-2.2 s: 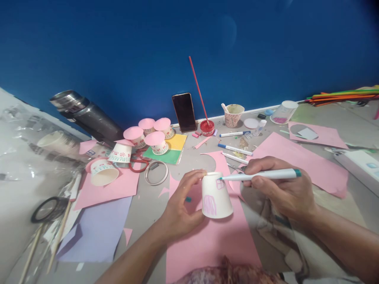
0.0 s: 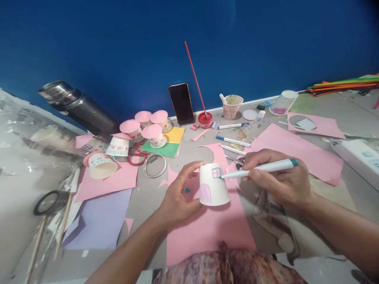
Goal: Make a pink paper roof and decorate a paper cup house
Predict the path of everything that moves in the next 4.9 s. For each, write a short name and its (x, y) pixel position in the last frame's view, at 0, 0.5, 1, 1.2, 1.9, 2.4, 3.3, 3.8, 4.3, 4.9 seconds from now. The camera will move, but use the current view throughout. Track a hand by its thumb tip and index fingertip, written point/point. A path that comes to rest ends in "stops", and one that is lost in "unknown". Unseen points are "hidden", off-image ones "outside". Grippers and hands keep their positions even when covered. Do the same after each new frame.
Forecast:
white paper cup with drawn door and windows: (213, 185) (213, 185) (214, 186) (213, 185) (209, 180) (205, 176) (212, 185) stops
white marker with teal tip: (259, 170) (259, 169) (260, 169) (259, 169) (263, 158) (258, 153) (250, 166) (251, 167) (253, 168) (260, 161)
left hand: (204, 197)/(203, 164) (204, 196)/(203, 164) (205, 197)/(202, 164) (205, 197)/(203, 164) (205, 196)/(198, 162) (201, 193)/(195, 161) (206, 204)/(204, 168) (205, 205)/(205, 169) (205, 203)/(204, 168) (205, 199)/(202, 165)
right hand: (244, 171)/(244, 173) (243, 169)/(244, 173) (245, 169)/(245, 174) (245, 169)/(246, 174) (250, 156)/(251, 163) (247, 148)/(247, 155) (241, 166)/(240, 169) (239, 167)/(239, 169) (240, 169)/(241, 173) (249, 158)/(248, 163)

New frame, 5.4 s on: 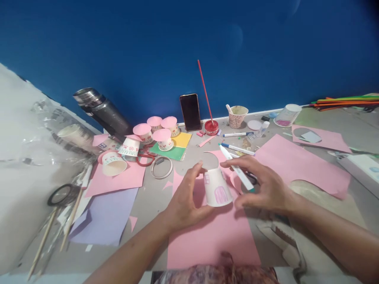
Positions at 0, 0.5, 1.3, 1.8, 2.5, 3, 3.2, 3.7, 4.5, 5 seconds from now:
white paper cup with drawn door and windows: (217, 188) (221, 187) (204, 177) (211, 180) (218, 189) stops
white marker with teal tip: (237, 169) (236, 168) (267, 158) (268, 162) (257, 175) (257, 179) (258, 177) (252, 181) (256, 178) (259, 176)
left hand: (216, 204)/(202, 163) (218, 215)/(203, 163) (204, 199)/(201, 163) (208, 199)/(202, 166) (207, 200)/(211, 172) (208, 200)/(210, 171) (207, 200)/(211, 172) (208, 201)/(215, 174) stops
right hand: (230, 205)/(226, 166) (231, 212)/(225, 165) (261, 155)/(250, 154) (259, 159)/(249, 162) (246, 175)/(244, 175) (247, 179)/(244, 179) (246, 178)/(243, 177) (240, 184)/(238, 184) (244, 181)/(242, 180) (248, 178)/(245, 177)

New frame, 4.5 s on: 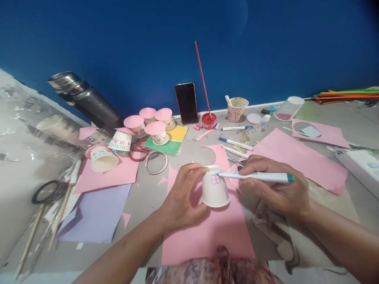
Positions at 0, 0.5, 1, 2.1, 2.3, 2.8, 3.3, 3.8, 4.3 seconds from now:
white marker with teal tip: (256, 177) (259, 174) (253, 180) (252, 184) (254, 182) (257, 179) (257, 179) (255, 183) (254, 184)
right hand: (243, 179)/(241, 178) (247, 175)/(245, 175) (238, 183)/(237, 183) (238, 186)/(237, 187) (240, 184)/(239, 187) (244, 179)/(242, 183) (243, 180)/(241, 181) (241, 185)/(240, 188) (238, 185)/(237, 186)

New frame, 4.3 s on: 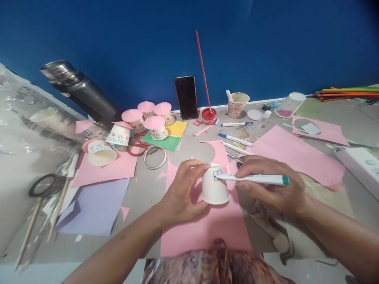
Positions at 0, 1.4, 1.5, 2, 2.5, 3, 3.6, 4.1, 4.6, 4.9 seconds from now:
white marker with teal tip: (253, 178) (259, 173) (257, 174) (253, 177) (256, 173) (254, 176) (258, 171) (258, 171) (259, 173) (260, 175)
right hand: (237, 180)/(236, 181) (243, 174)/(242, 175) (241, 175)/(239, 177) (238, 177)/(236, 180) (241, 173)/(240, 177) (239, 175)/(238, 178) (242, 170)/(242, 175) (245, 170)/(243, 174) (245, 174)/(244, 178) (246, 174)/(244, 179)

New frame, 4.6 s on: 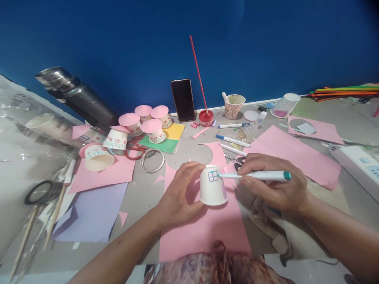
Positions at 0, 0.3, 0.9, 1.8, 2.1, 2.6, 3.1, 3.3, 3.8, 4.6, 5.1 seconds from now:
white marker with teal tip: (255, 175) (255, 176) (256, 178) (255, 178) (250, 180) (248, 181) (248, 185) (250, 183) (250, 180) stops
right hand: (241, 176)/(240, 181) (242, 176)/(240, 182) (242, 178)/(241, 184) (241, 179)/(240, 184) (236, 180)/(235, 184) (234, 180)/(233, 184) (235, 185)/(234, 190) (237, 182)/(235, 185) (235, 181)/(235, 184) (238, 177)/(237, 182) (235, 178)/(235, 183)

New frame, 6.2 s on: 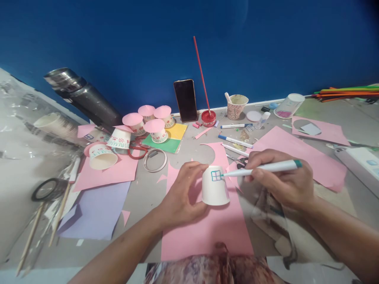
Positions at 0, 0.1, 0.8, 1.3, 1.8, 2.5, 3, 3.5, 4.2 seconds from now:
white paper cup with drawn door and windows: (215, 185) (214, 183) (206, 173) (209, 178) (207, 173) (207, 173) (206, 172) (207, 171) (206, 169)
white marker with teal tip: (262, 169) (263, 159) (234, 159) (227, 163) (251, 180) (246, 185) (249, 181) (252, 179) (258, 178)
left hand: (205, 198)/(212, 168) (201, 196)/(208, 166) (210, 202)/(204, 158) (205, 199)/(204, 159) (203, 191)/(201, 159) (204, 192)/(201, 159) (205, 189)/(201, 157) (206, 189)/(199, 156) (206, 189)/(196, 155)
right hand: (248, 168)/(247, 172) (252, 157)/(250, 161) (220, 200)/(220, 149) (222, 195)/(215, 158) (242, 183)/(234, 182) (237, 185)/(230, 189) (240, 181)/(233, 183) (243, 181)/(236, 182) (246, 177)/(240, 179)

